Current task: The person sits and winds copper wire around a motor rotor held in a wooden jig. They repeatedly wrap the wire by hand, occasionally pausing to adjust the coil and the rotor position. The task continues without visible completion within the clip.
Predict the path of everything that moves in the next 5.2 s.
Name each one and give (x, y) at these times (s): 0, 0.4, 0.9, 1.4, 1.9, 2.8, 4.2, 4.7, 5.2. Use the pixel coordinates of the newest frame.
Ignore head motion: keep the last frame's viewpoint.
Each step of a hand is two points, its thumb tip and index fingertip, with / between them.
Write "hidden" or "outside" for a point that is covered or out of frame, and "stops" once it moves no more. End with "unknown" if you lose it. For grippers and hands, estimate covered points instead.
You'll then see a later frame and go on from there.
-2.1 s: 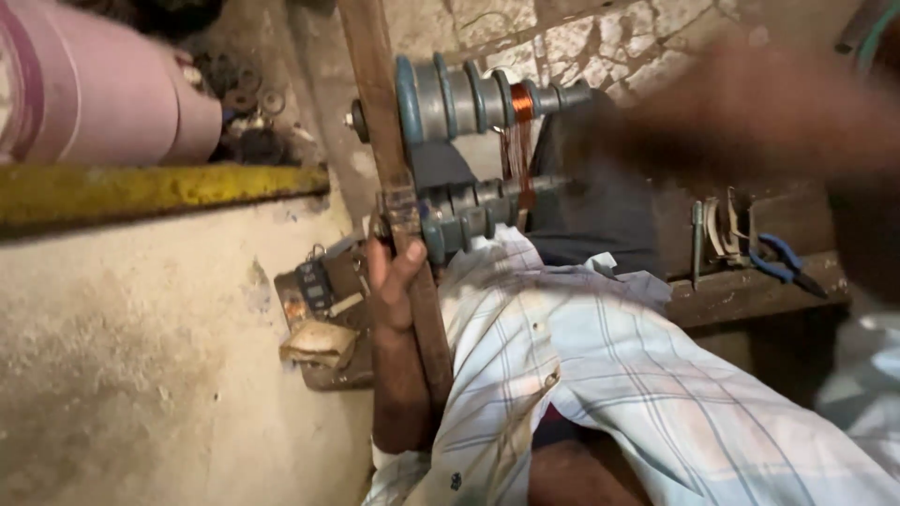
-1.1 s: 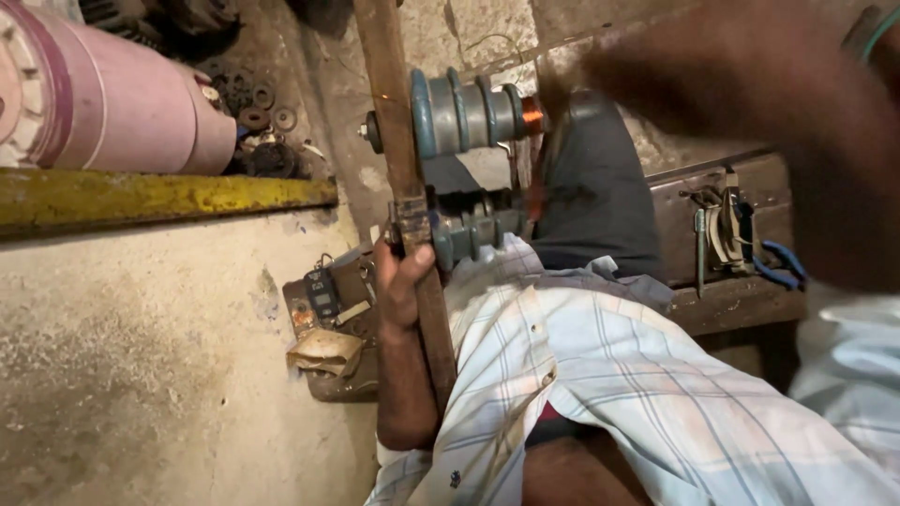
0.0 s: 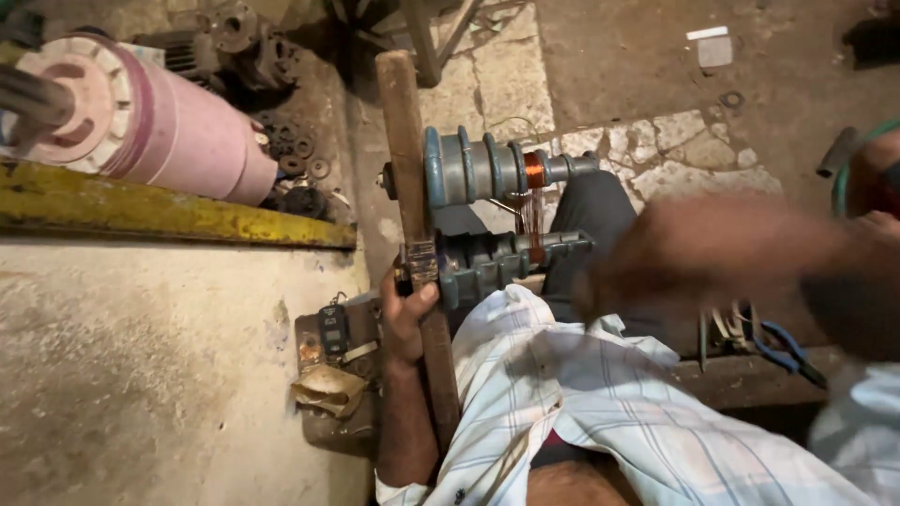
copper wire coil: (534, 205) (529, 203) (541, 215) (511, 195) (523, 207) (527, 205) (543, 212) (543, 206) (530, 191)
small brown wire-gripping pad: (582, 301) (529, 346) (507, 91) (570, 338) hidden hidden (524, 74) (531, 196) (537, 298)
left hand: (431, 291)/(434, 261) (427, 291)/(429, 257) (433, 302)/(440, 270) (416, 284)/(404, 247) (426, 295)/(427, 264) (428, 294)/(425, 259) (429, 306)/(425, 266) (422, 304)/(417, 261) (419, 291)/(408, 251)
right hand: (604, 270)/(584, 268) (556, 327)/(546, 316) (534, 102)/(529, 98) (592, 297)/(582, 296) (597, 249)/(575, 242) (603, 271)/(585, 271) (557, 136)/(550, 141) (530, 174)/(522, 177) (546, 264)/(540, 269)

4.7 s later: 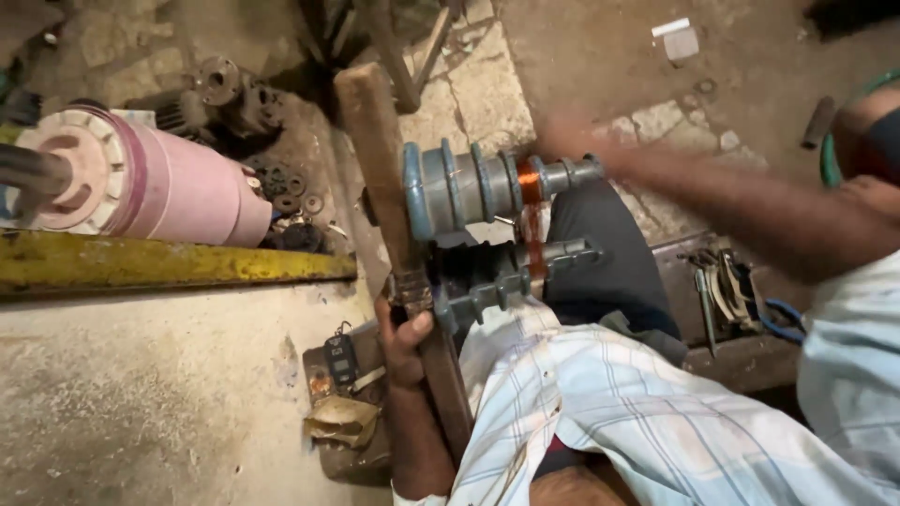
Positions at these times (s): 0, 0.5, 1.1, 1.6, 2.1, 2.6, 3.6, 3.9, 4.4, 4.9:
wooden winding jig with blue-grey stepped formers: (444, 250) (437, 241) (432, 234) (390, 265) (377, 256) (470, 242) (407, 245) stops
copper wire coil: (532, 221) (519, 208) (506, 206) (496, 226) (449, 216) (541, 224) (475, 215) (476, 221) (478, 219) (483, 217)
small brown wire-gripping pad: (518, 212) (531, 308) (520, 190) (523, 290) (527, 402) (526, 399) (524, 393) (522, 415) stops
left hand: (421, 319)/(416, 278) (418, 307)/(408, 269) (417, 300)/(418, 268) (377, 328)/(388, 294) (382, 311)/(387, 279) (451, 297)/(458, 276) (397, 295)/(405, 267) (399, 291)/(407, 260) (398, 294)/(407, 269) (408, 294)/(411, 274)
right hand: (517, 192)/(511, 194) (537, 275)/(533, 281) (562, 190)/(544, 185) (533, 257)/(524, 250) (566, 391)/(545, 387) (579, 253)/(567, 236) (552, 391)/(527, 382) (570, 412)/(547, 400) (570, 420)/(545, 405) (567, 419)/(542, 402)

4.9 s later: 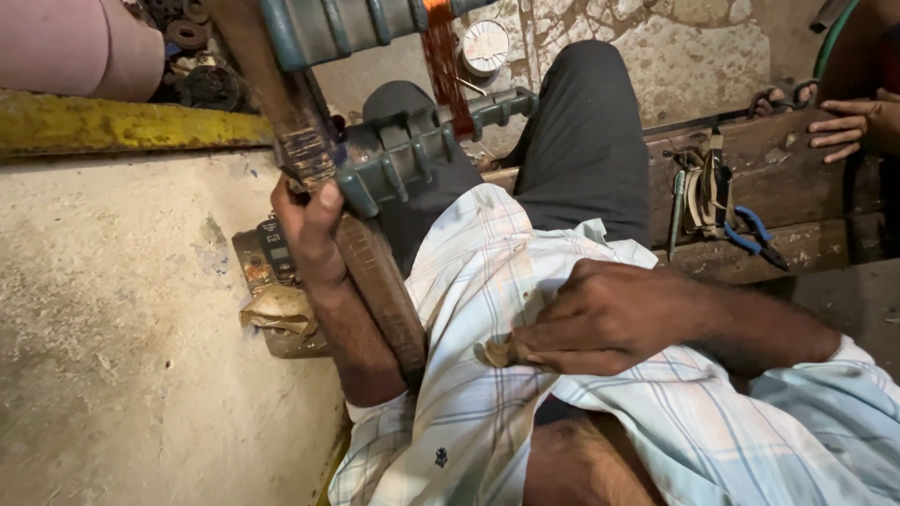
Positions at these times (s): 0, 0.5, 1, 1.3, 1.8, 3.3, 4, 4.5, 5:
wooden winding jig with blue-grey stepped formers: (337, 112) (391, 115) (395, 104) (358, 89) (364, 82) (357, 95) (389, 100) (376, 91) (377, 79)
copper wire coil: (447, 67) (523, 78) (520, 71) (464, 52) (474, 48) (470, 54) (517, 57) (507, 40) (493, 49)
small brown wire-gripping pad: (496, 353) outside outside (516, 286) (514, 276) (520, 278) outside hidden hidden
left hand: (336, 190)/(342, 159) (358, 208)/(357, 151) (366, 191)/(376, 155) (336, 172)/(347, 145) (334, 168)/(343, 143) (336, 174)/(348, 148) (356, 190)/(359, 153) (351, 184)/(353, 144) (350, 172)/(362, 141)
right hand: (550, 358)/(519, 335) outside outside (559, 269)/(537, 267) (554, 262)/(556, 250) (540, 225)/(513, 236) outside (508, 39)/(500, 44) (584, 98)/(561, 94)

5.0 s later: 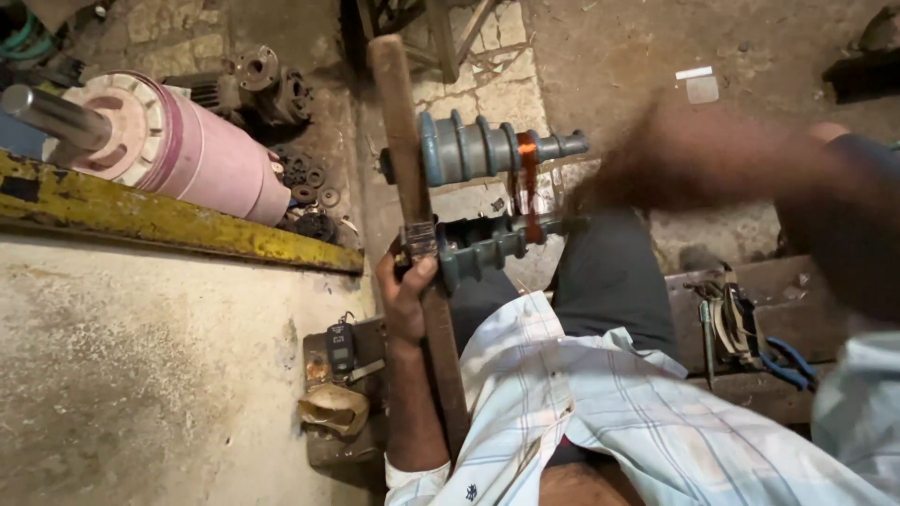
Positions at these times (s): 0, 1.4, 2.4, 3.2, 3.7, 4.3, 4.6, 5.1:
wooden winding jig with blue-grey stepped formers: (450, 205) (460, 209) (476, 214) (467, 206) (474, 212) (461, 201) (475, 217) (470, 208)
copper wire coil: (529, 187) (532, 191) (559, 197) (546, 188) (557, 195) (551, 175) (560, 193) (556, 182)
small brown wire-gripping pad: hidden hidden (544, 94) (548, 91) (550, 89) (549, 262) (527, 78) (536, 161)
left hand: (426, 265)/(434, 246) (436, 260)/(445, 243) (448, 268)/(454, 245) (442, 261)/(447, 246) (445, 266)/(451, 246) (433, 264)/(430, 234) (447, 275)/(450, 247) (437, 269)/(443, 245)
right hand: (591, 215)/(576, 214) (596, 254)/(583, 255) (571, 145)/(553, 147) (600, 199)/(575, 201) (576, 159)/(568, 155) (571, 230)/(565, 225) (562, 109)/(549, 105) (551, 160)/(541, 157)

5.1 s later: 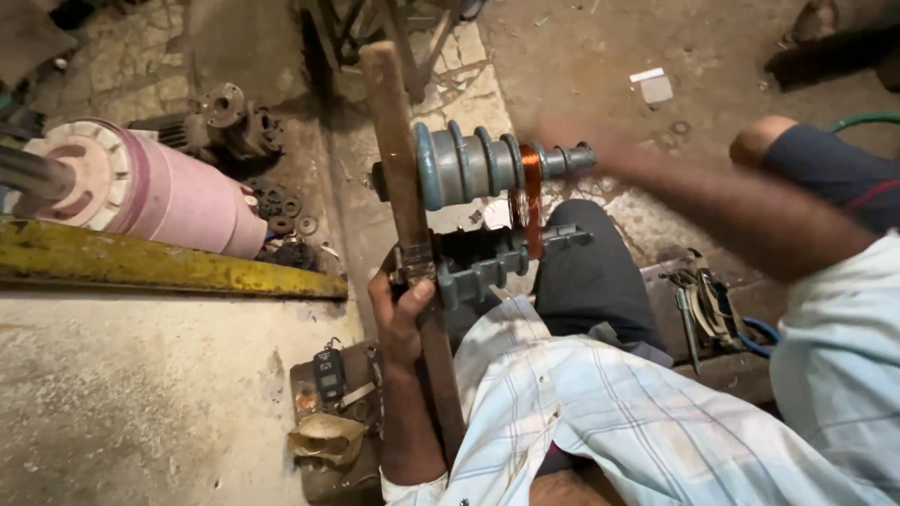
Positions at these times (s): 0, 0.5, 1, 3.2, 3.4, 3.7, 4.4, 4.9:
wooden winding jig with blue-grey stepped formers: (450, 228) (437, 231) (417, 224) (427, 231) (445, 237) (432, 230) (462, 246) (467, 247)
copper wire coil: (532, 201) (517, 206) (490, 197) (512, 203) (525, 212) (509, 207) (550, 225) (552, 224)
small brown wire-gripping pad: (510, 181) (522, 263) (535, 350) (528, 308) (533, 322) (540, 347) (520, 134) hidden
left hand: (419, 288)/(425, 264) (413, 285)/(417, 263) (399, 278)/(403, 265) (410, 290)/(406, 262) (424, 289)/(425, 270) (415, 286)/(415, 263) (433, 303)/(435, 275) (436, 301)/(436, 273)
right hand: (525, 180)/(517, 177) (532, 230)/(514, 213) (549, 328)/(539, 330) (539, 276)/(543, 282) (570, 161)/(567, 162) (560, 305)/(563, 308) (547, 167)/(553, 160) (540, 210)/(533, 202)

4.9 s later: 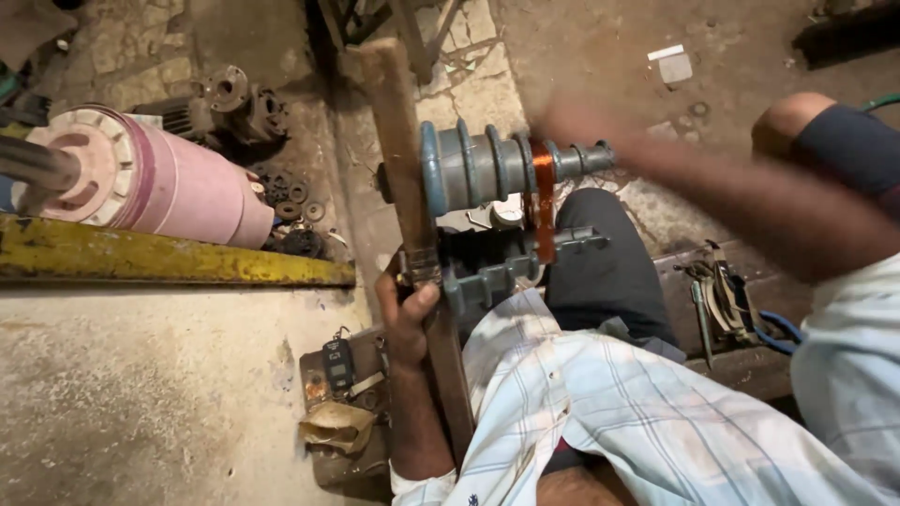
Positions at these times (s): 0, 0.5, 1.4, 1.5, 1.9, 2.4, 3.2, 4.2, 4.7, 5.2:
wooden winding jig with blue-grey stepped formers: (454, 231) (450, 228) (456, 216) (438, 212) (446, 208) (434, 218) (439, 225) (446, 227) (439, 228) (432, 225)
copper wire coil: (543, 201) (544, 199) (552, 188) (524, 183) (541, 179) (519, 188) (533, 193) (537, 191) (530, 193) (519, 191)
small brown wire-gripping pad: hidden hidden hidden (534, 302) (535, 319) (537, 340) hidden hidden hidden hidden
left hand: (425, 289)/(423, 259) (423, 289)/(423, 257) (429, 277)/(430, 246) (417, 269)/(420, 243) (422, 274)/(426, 243) (416, 278)/(421, 250) (409, 288)/(398, 251) (418, 287)/(412, 251) (415, 288)/(413, 255) (409, 284)/(399, 253)
right hand: (530, 187)/(521, 178) (531, 185)/(517, 185) (528, 171)/(525, 176) (540, 255)/(538, 264) (543, 244)/(541, 241) (566, 300)/(547, 297) (523, 168)/(516, 159) (528, 155)/(512, 160) (524, 217)/(518, 219) (520, 228)/(515, 245)

